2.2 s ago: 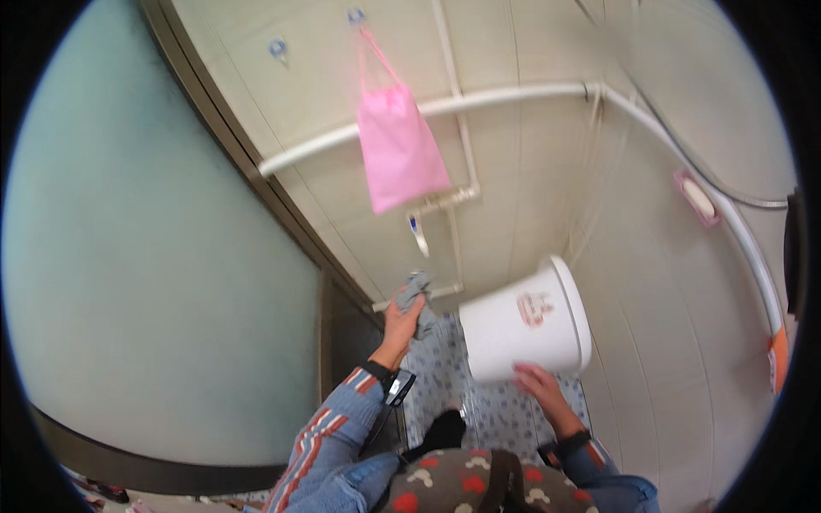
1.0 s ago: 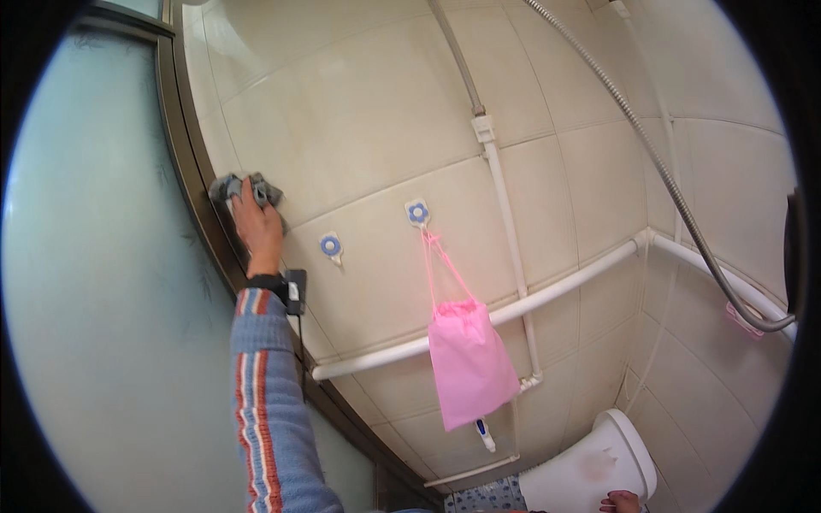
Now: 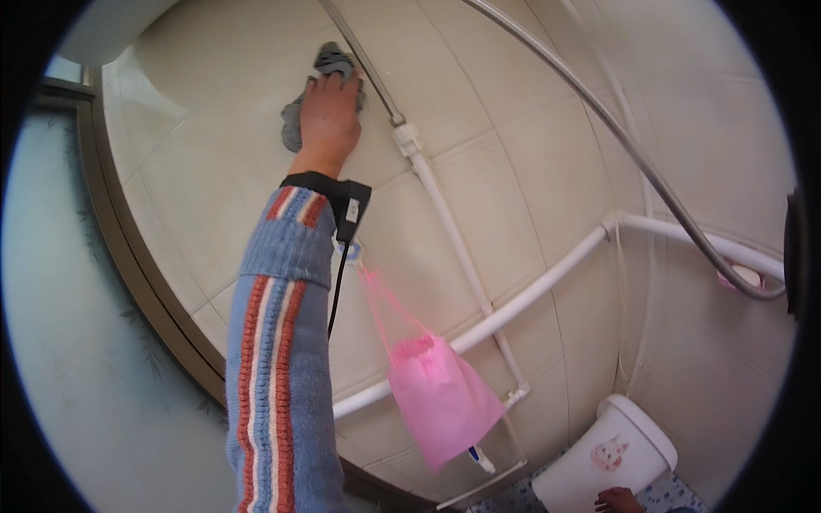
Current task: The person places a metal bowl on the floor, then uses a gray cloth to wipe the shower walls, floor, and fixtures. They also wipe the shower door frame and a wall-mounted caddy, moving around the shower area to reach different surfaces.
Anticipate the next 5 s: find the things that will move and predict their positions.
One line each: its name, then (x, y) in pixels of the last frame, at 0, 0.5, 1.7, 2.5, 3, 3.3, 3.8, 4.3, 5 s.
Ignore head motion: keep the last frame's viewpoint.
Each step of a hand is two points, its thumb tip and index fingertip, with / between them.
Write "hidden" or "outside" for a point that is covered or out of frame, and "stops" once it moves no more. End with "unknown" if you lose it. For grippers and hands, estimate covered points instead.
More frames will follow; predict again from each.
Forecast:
gray cloth: (323, 80) (187, 163) (549, 186) (338, 22) (552, 70) (552, 168) (565, 151) (509, 178) (498, 211)
left hand: (344, 108)/(358, 74) (203, 186)/(191, 154) (337, 219)/(315, 154) unknown
right hand: (602, 493)/(599, 494) (635, 498)/(632, 499) (547, 174)/(563, 148) (347, 45)/(319, 19) (547, 74)/(546, 45) (536, 187)/(527, 156) (559, 164)/(561, 130) (518, 161)/(514, 132) (501, 245)/(482, 204)

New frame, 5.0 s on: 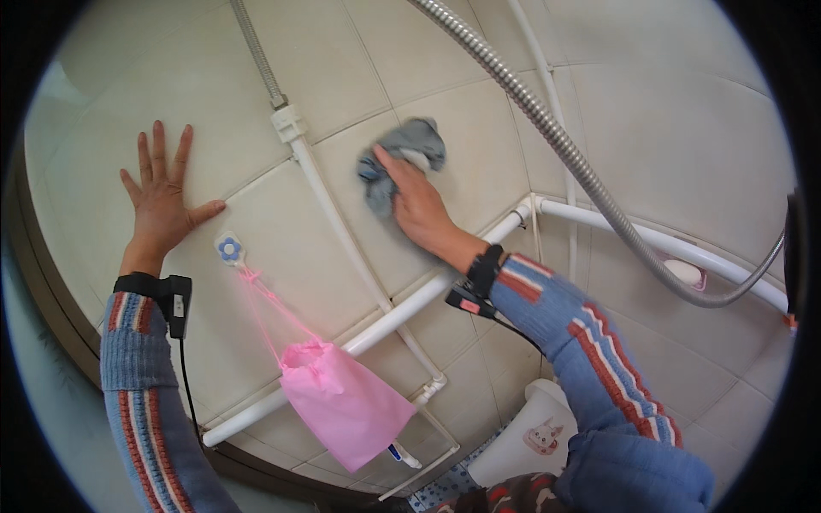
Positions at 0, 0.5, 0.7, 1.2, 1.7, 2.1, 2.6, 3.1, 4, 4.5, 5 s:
gray cloth: (404, 154) (407, 195) (452, 234) (458, 296) (311, 402) (303, 402) hidden (51, 279) (177, 413) (142, 368) (203, 420)
left hand: (214, 209)/(189, 130) (220, 200)/(188, 132) (223, 196)/(189, 133) (248, 323)/(231, 283) (331, 412)/(278, 354) (300, 409)/(267, 370) (34, 255)/(32, 231) (62, 300)/(56, 290) (201, 430)/(186, 410) (154, 387)/(138, 349) (222, 444)/(205, 414)
right hand: (408, 187)/(388, 146) (417, 218)/(382, 190) (452, 249)/(427, 230) (460, 295)/(441, 277) (305, 397)/(282, 349) (325, 398)/(316, 357) (449, 426)/(438, 416) (479, 439)/(473, 435) (541, 433)/(534, 433) (571, 423)/(564, 423) (579, 422)/(572, 422)

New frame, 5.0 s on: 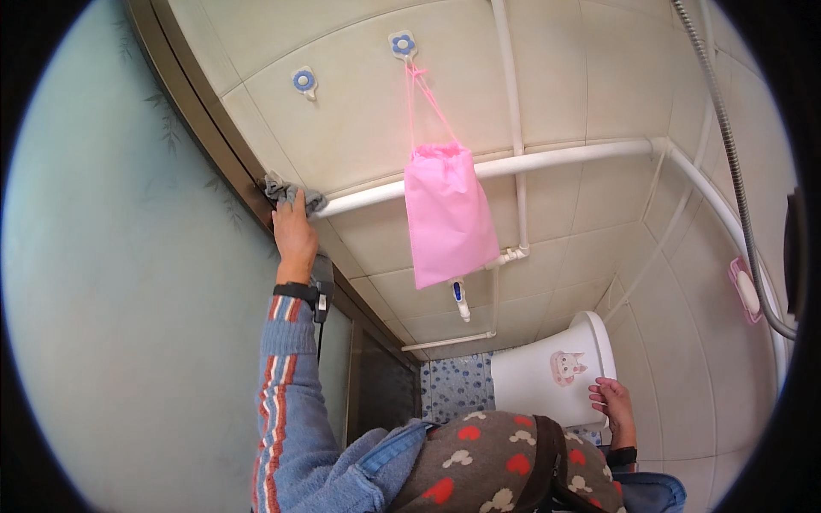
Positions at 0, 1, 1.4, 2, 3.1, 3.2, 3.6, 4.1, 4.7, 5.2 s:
gray cloth: (294, 194) (357, 205) (465, 258) (550, 268) (495, 170) (518, 173) (577, 151) (631, 148) (689, 177) (680, 252)
pink drawstring bag: (449, 215) (449, 215) (449, 215) (449, 214) (399, 217) (412, 216) (471, 217) stops
left hand: (301, 221)/(299, 189) (341, 218)/(342, 184) (449, 267)/(446, 225) (440, 188)/(398, 149) (382, 199)/(375, 172) (391, 201)/(384, 175) (385, 184)/(383, 187) (386, 188)/(377, 197) (382, 186)/(375, 192) (388, 184)/(386, 189)
right hand: (602, 386)/(596, 381) (589, 364)/(585, 358) (474, 304)/(482, 251) (546, 263)/(550, 247) (505, 185)/(484, 168) (531, 185)/(510, 166) (585, 167)/(574, 136) (633, 160)/(624, 134) (700, 190)/(701, 187) (701, 231)/(700, 222)

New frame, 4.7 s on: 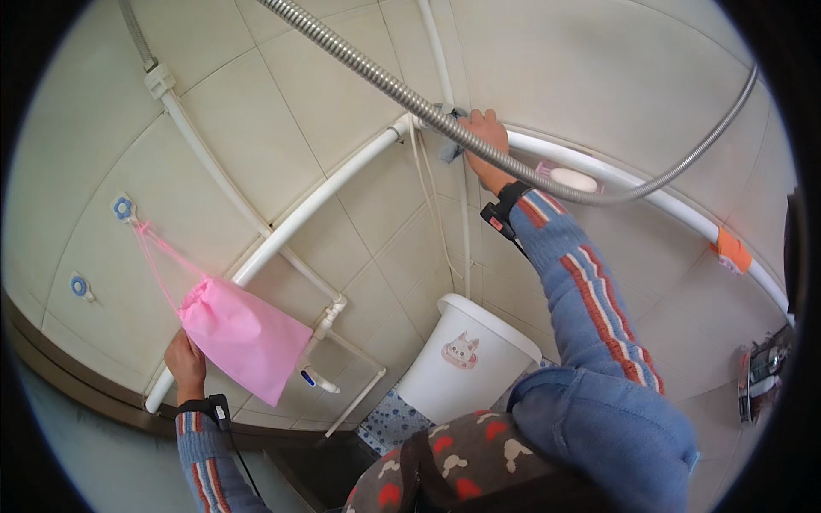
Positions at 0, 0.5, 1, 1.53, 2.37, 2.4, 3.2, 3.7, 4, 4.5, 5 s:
gray cloth: (449, 131) (475, 204) (462, 286) (405, 153) (342, 17) (340, 6) (397, 85) outside (469, 20) (484, 56) outside
left hand: (192, 329)/(192, 335) (195, 324)/(198, 327) (405, 358)/(388, 288) (401, 157)/(391, 124) (337, 40)/(355, 13) (339, 27)/outside (383, 94)/(408, 75) outside (459, 37)/outside (475, 70)/(486, 38) outside
right hand: (467, 133)/(467, 130) (483, 171)/(478, 164) (462, 290)/(459, 261) (616, 272)/(617, 242) (691, 255)/(706, 223) (690, 257)/(705, 223) (684, 260)/(702, 221) (681, 260)/(699, 222) stops

